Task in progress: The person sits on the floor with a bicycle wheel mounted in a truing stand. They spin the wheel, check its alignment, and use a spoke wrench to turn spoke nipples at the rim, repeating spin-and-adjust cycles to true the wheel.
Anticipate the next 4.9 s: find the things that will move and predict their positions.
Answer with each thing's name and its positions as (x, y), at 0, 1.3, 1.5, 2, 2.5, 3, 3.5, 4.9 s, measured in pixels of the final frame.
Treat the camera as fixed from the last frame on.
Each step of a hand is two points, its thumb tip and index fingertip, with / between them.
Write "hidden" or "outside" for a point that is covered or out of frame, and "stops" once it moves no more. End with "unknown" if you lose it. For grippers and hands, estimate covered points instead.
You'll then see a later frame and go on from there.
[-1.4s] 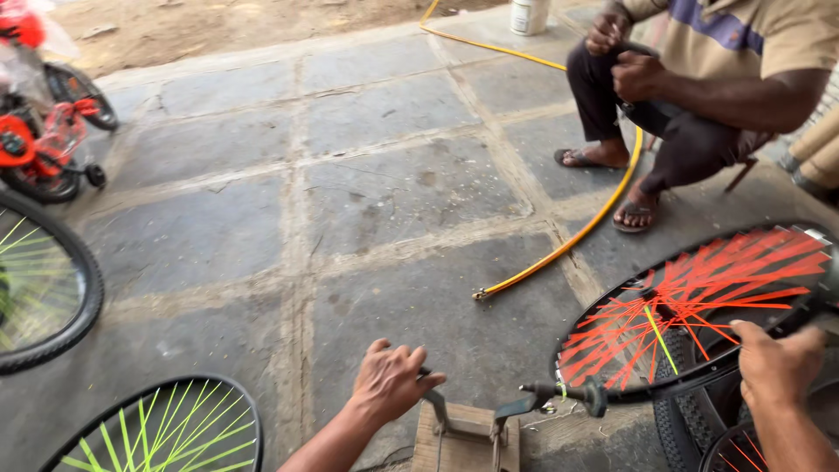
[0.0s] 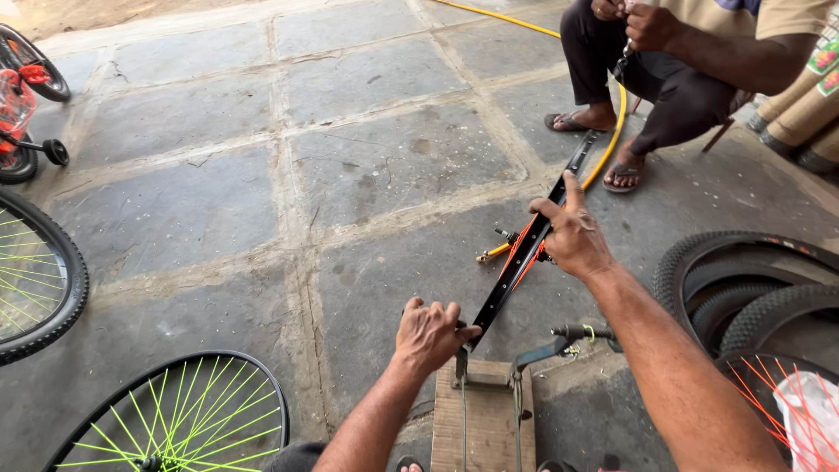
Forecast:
black bicycle wheel with orange spokes: (531, 244) (495, 274) (502, 274) (513, 296) (549, 290) (562, 301) (559, 312) (534, 319)
left hand: (479, 331)/(449, 326) (523, 326)/(490, 277) (522, 370)/(503, 314) (521, 418)/(516, 380) (555, 436)/(550, 396) (437, 397)/(418, 371) (445, 409)/(430, 382) (386, 276)/(394, 285)
right hand: (539, 222)/(530, 205) (547, 394)/(551, 368) (546, 337)/(535, 331) (517, 292)/(499, 307) (526, 279)/(526, 293) (538, 316)/(532, 328) (548, 323)/(543, 332) (513, 330)/(513, 335)

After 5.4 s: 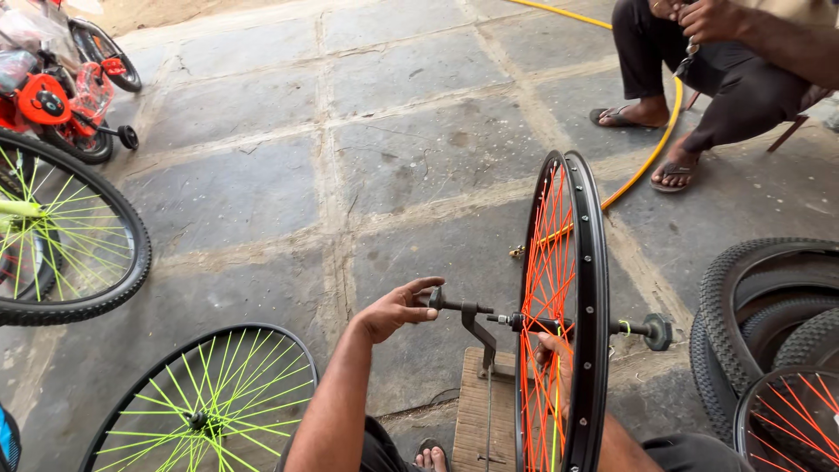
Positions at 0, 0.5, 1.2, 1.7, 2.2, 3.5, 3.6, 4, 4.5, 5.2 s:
black bicycle wheel with orange spokes: (561, 325) (566, 314) (563, 314) (571, 316) (593, 323) (553, 309) (551, 308) (553, 304) (553, 305) (562, 312)
left hand: (441, 301)/(445, 281) (423, 268)/(429, 282) (425, 265)/(427, 284) (433, 288)/(435, 275) (439, 274)/(430, 288) (468, 277)/(464, 258) (437, 296)/(436, 265) (423, 269)/(425, 256) (438, 280)/(438, 274) (529, 281)/(526, 255)
right hand: (542, 331)/(542, 340) (545, 317)/(545, 329) (543, 318)/(546, 332) (552, 325)/(547, 342) (565, 332)/(562, 339) (553, 320)/(543, 316) (552, 319)/(541, 316) (545, 311)/(546, 315) (541, 317)/(551, 331) (543, 322)/(546, 329)

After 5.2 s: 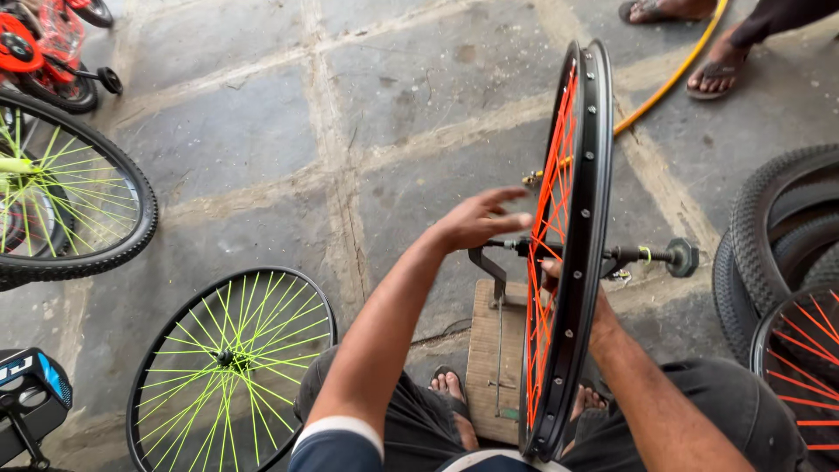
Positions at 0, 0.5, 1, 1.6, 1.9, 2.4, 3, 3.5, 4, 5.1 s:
black bicycle wheel with orange spokes: (566, 252) (536, 241) (539, 243) (539, 241) (541, 241) (542, 238) (550, 239) (558, 236) (545, 249) (553, 238)
left hand: (529, 223)/(528, 193) (527, 231)/(523, 222) (525, 230)/(521, 225) (530, 232)/(526, 224) (534, 234)/(526, 223) (534, 230)/(529, 219) (533, 230)/(530, 216) (535, 228)/(529, 215) (522, 227)/(521, 219) (531, 233)/(530, 212)
right hand: (546, 263)/(549, 270) (537, 259)/(540, 248) (681, 240)/(666, 238) (687, 255)/(682, 233) (695, 255)/(687, 237) (689, 260)/(684, 236) (704, 266)/(697, 230) (691, 266)/(687, 230) (552, 379)/(554, 387) (546, 388)/(545, 379)

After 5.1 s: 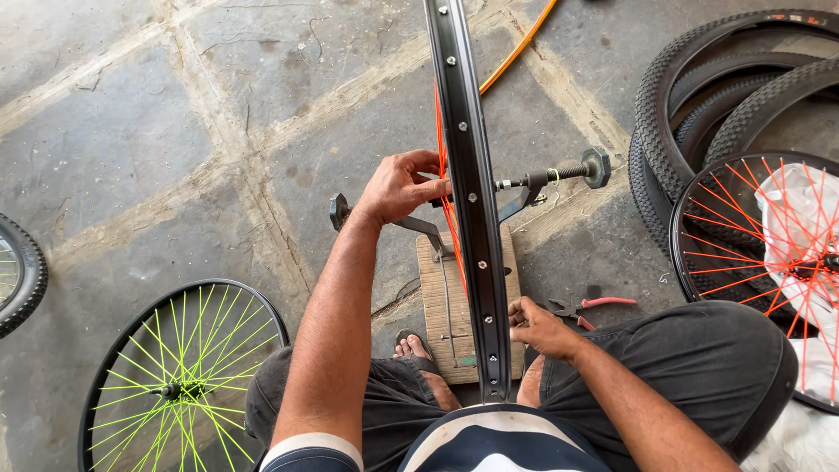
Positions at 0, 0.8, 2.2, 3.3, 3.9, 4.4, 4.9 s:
black bicycle wheel with orange spokes: (468, 191) (464, 186) (471, 172) stops
dark truing stand screw knob: (338, 212) (338, 212) (356, 193) (355, 190) (352, 184) stops
round green-grey truing stand screw knob: (595, 167) (592, 169) (585, 156) (562, 145) (566, 144) (571, 148) (577, 152)
left hand: (452, 188)/(448, 164) (447, 189)/(442, 164) (383, 173)/(359, 171) (384, 172)/(358, 170) (362, 166)/(351, 170) (370, 171)/(359, 166) (375, 170)/(364, 166)
right hand: (502, 328)/(500, 319) (608, 181)/(597, 147) (538, 153)/(553, 147) (537, 152)/(559, 147) (535, 144)/(555, 142) (538, 154)/(560, 148) (552, 128)/(572, 120)

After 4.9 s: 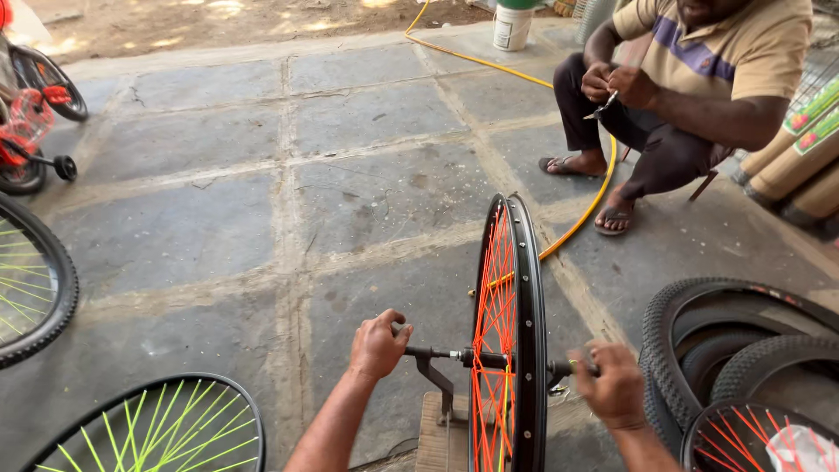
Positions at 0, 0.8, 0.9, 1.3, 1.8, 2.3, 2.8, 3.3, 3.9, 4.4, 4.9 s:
right hand: (572, 337)/(590, 335) (565, 348)/(585, 351) (557, 357)/(577, 365) (561, 364)/(581, 371) (571, 352)/(590, 348) (567, 352)/(587, 351) (565, 363)/(581, 370) (568, 354)/(586, 355) (565, 354)/(584, 360) (568, 351)/(582, 360) (572, 349)/(591, 352)

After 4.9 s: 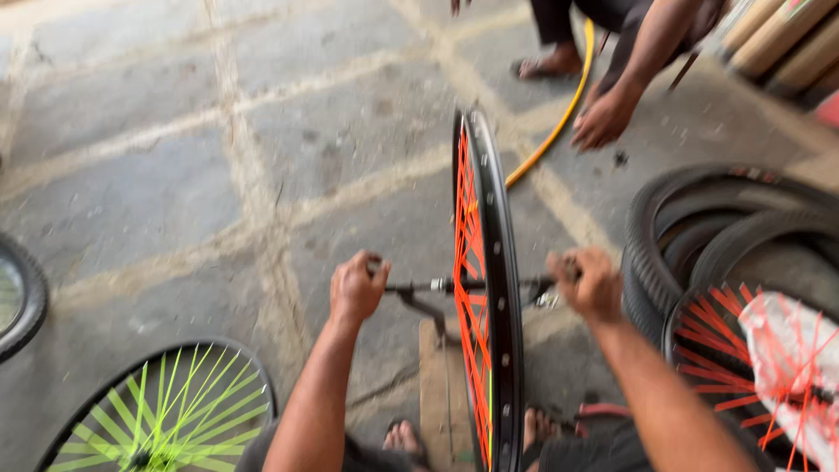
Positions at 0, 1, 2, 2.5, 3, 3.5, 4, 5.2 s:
black bicycle wheel with orange spokes: (486, 286) (501, 281) (503, 279) (486, 275) (483, 281) (480, 275) (489, 274) (458, 284)
dark truing stand screw knob: (372, 274) (359, 289) stops
left hand: (390, 263)/(378, 258) (443, 293)/(431, 267) (437, 276)/(426, 255) (443, 281)/(440, 268) (476, 318)/(473, 272) (470, 471)/(462, 429) outside/(471, 460) outside/(440, 457)
right hand: (549, 255)/(568, 255) (515, 285)/(512, 266) (514, 302)/(515, 269) (506, 279)/(505, 264) (506, 268)/(507, 263) (502, 272)/(505, 264) (508, 272)/(518, 271) (500, 297)/(497, 269)

